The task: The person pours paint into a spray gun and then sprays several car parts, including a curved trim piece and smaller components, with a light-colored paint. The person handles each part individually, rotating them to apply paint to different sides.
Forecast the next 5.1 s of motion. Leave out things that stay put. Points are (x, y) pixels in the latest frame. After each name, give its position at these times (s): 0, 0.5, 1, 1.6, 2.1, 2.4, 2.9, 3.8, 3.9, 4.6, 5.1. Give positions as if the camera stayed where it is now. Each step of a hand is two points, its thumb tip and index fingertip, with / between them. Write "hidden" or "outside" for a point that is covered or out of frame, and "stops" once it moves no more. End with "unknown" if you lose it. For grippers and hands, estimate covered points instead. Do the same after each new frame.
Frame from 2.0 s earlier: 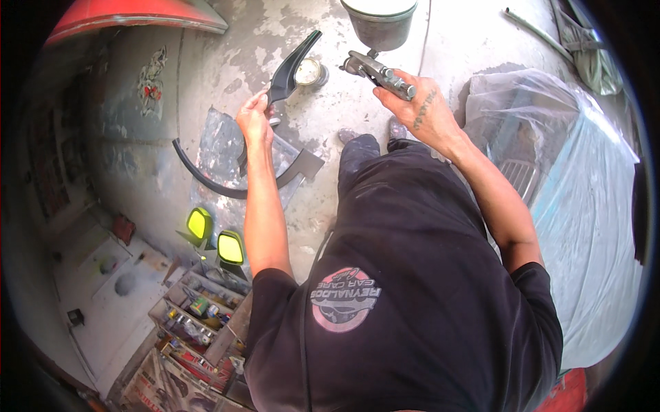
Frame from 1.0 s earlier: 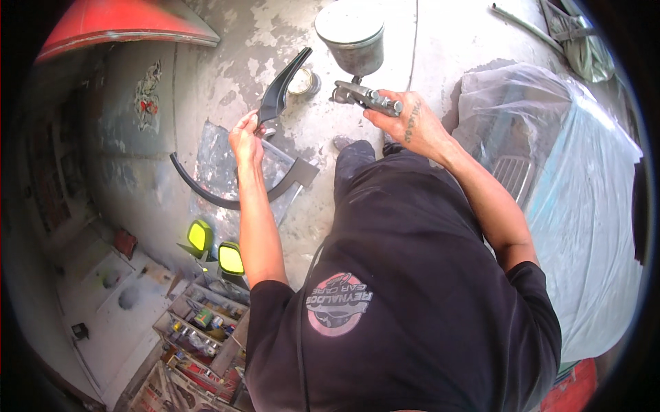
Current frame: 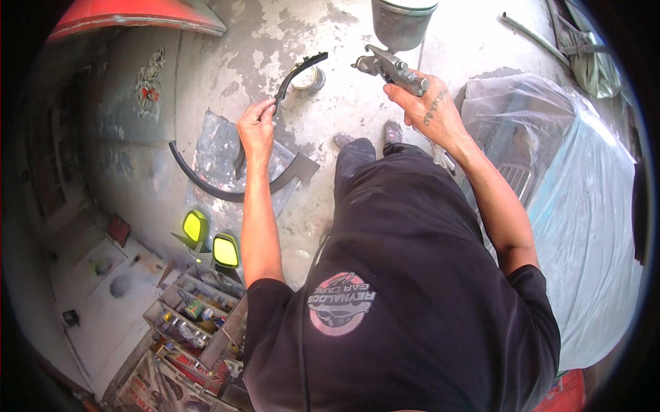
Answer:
metal spray gun with paint cup: (390, 66) (387, 60) (381, 63) (390, 61) (412, 51) (414, 51) (424, 61) (402, 61) (403, 59) (371, 83) (369, 69)
short black curved trim piece: (292, 75) (291, 78) (288, 82) (288, 82) (280, 85) (263, 87) (257, 82) (259, 87) (260, 87) (267, 82) (272, 85)
left hand: (272, 107)/(272, 100) (271, 113)/(276, 103) (264, 124)/(272, 110) (259, 128)/(268, 112) (251, 126)/(252, 120) (242, 121)/(243, 116) (239, 114)/(240, 109) (235, 110)/(239, 106) (236, 110)/(239, 106) (247, 112)/(248, 106) (253, 115)/(253, 109)
right hand: (386, 92)/(392, 88) (385, 83)/(391, 82) (383, 85)/(391, 91) (390, 84)/(397, 90) (411, 73)/(417, 84) (414, 80)/(423, 91) (424, 85)/(434, 97) (415, 90)/(422, 67) (415, 90)/(419, 71) (382, 112)/(387, 99) (373, 93)/(378, 77)

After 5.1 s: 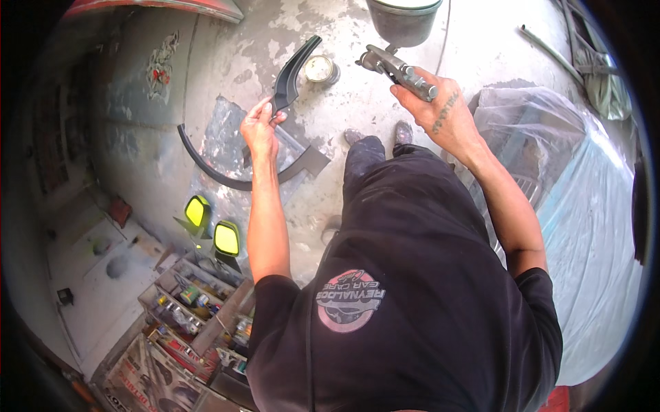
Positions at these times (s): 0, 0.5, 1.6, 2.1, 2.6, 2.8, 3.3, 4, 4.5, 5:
metal spray gun with paint cup: (394, 68) (380, 81) (388, 69) (329, 110) (300, 112) (287, 116) (253, 121) (223, 129) (219, 125) (220, 120)
short black curved trim piece: (290, 74) (291, 76) (264, 107) (231, 123) (233, 121) (232, 120) stops
left hand: (269, 103)/(269, 97) (274, 105)/(274, 99) (258, 136)/(258, 131) (237, 143)/(237, 139) (239, 137)/(239, 134) (239, 138)/(239, 135) (241, 141)/(239, 137) (252, 140)/(252, 134) (258, 138)/(262, 135) (258, 132)/(263, 129)
right hand: (397, 92)/(401, 77) (388, 103)/(393, 89) (385, 93)/(392, 96) (328, 127)/(339, 125) (308, 135)/(304, 126) (289, 134)/(295, 123) (261, 138)/(260, 129) (229, 140)/(234, 128) (224, 139)/(232, 128) (224, 135)/(232, 120)

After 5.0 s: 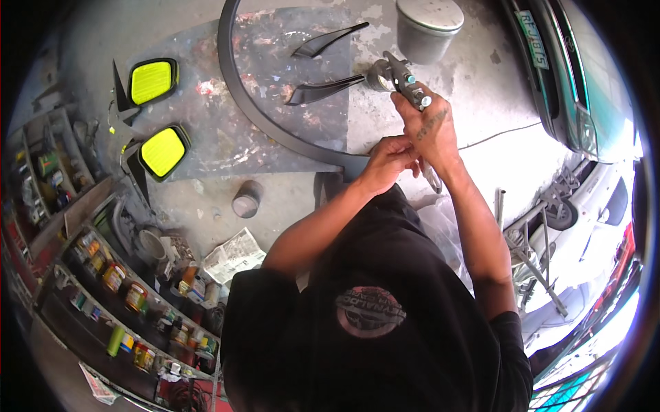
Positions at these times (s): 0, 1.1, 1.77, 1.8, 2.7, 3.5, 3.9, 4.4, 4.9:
metal spray gun with paint cup: (404, 79) (386, 89) (380, 81) (385, 78) (347, 136) (363, 135) (408, 132) (350, 147) (353, 156)
left hand: (419, 149)/(426, 154) (413, 153)/(420, 157) (396, 149)/(406, 148) (395, 149)/(406, 148) (344, 164)/(349, 162) (337, 163)/(341, 161) (337, 163)/(341, 160) (329, 166)/(334, 163) (327, 171)/(330, 169)
right hand: (396, 102)/(404, 92) (385, 114)/(392, 102) (376, 107)/(377, 95) (378, 104)/(383, 93) (352, 163)/(346, 153) (367, 162)/(360, 151) (398, 152)/(406, 144) (357, 177)/(348, 167) (351, 177)/(356, 170)

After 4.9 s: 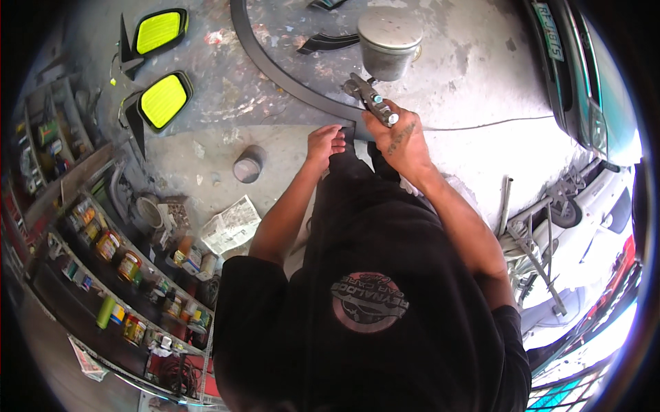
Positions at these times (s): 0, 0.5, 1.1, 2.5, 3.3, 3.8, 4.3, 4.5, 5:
metal spray gun with paint cup: (370, 98) (368, 99) (381, 103) (450, 3) outside outside outside outside outside
left hand: (336, 128)/(340, 127) (338, 127)/(342, 126) (341, 127)/(345, 127) (358, 144)/(358, 142) (401, 125)/(402, 124) (420, 118)/(419, 118) (497, 56)/(493, 57) (485, 38)/(484, 40) (476, 17)/(477, 20)
right hand: (367, 119)/(372, 114) (365, 119)/(373, 114) (381, 137)/(379, 120) (457, 23)/(453, 22) outside outside outside outside outside

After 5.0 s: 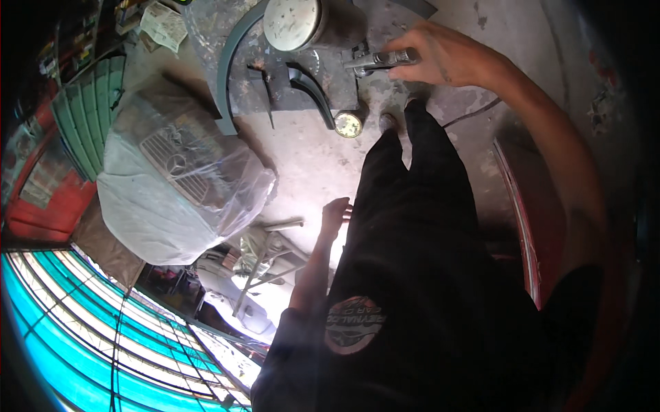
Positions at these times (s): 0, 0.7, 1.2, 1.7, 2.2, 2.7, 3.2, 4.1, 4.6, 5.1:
metal spray gun with paint cup: (373, 61) (356, 75) (331, 99) (310, 117) (327, 131) (296, 121) (309, 119) (313, 93) (318, 119) (277, 100)
short black curved trim piece: (311, 90) (311, 90) (311, 90) (311, 89) (309, 97) (310, 96) (304, 95) (301, 93) (304, 100) (298, 102)
left hand: (345, 200)/(349, 199) (341, 174)/(345, 171) (325, 142)/(325, 136) (322, 118)/(342, 109) (323, 119)/(341, 110) (324, 118)/(341, 109) (323, 118)/(341, 110) (321, 121)/(339, 111) (319, 121)/(339, 110) (315, 121)/(331, 109)
right hand: (392, 71)/(389, 43) (372, 92)/(373, 63) (343, 115)/(348, 86) (319, 133)/(320, 102) (336, 147)/(342, 115) (309, 136)/(307, 107) (319, 131)/(320, 104) (323, 113)/(333, 79) (324, 135)/(334, 103) (281, 120)/(297, 87)

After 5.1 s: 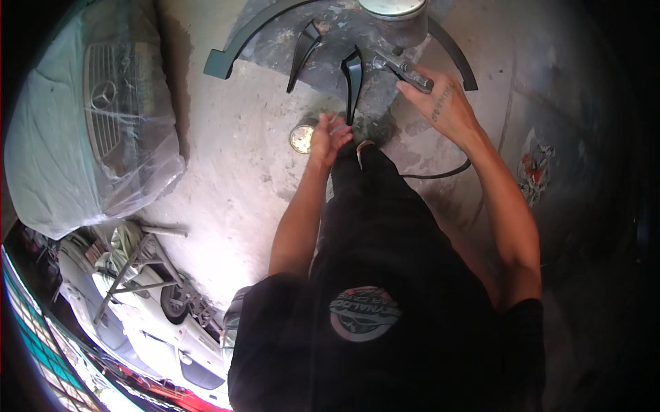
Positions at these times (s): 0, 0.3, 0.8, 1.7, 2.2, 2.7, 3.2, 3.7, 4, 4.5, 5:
metal spray gun with paint cup: (398, 67) (390, 52) (383, 60) (365, 52) (352, 34) (345, 39) (339, 63) (354, 63) (375, 46) (350, 56) (371, 51)
left hand: (320, 114)/(331, 113) (273, 97)/(284, 90) (273, 95)/(287, 89) (275, 95)/(286, 90) (284, 95)/(288, 90) (279, 95)/(283, 91) (267, 98)/(280, 93) (268, 98)/(279, 93) (269, 97)/(279, 93) (279, 95)/(286, 91) (288, 94)/(297, 89)
right hand: (402, 85)/(413, 72) (392, 68)/(401, 55) (388, 74)/(400, 62) (368, 66)/(383, 52) (351, 46)/(364, 35) (343, 54)/(358, 39) (341, 76)/(358, 65) (359, 79)/(374, 64) (367, 61)/(385, 46) (349, 74)/(364, 63) (362, 69)/(380, 69)

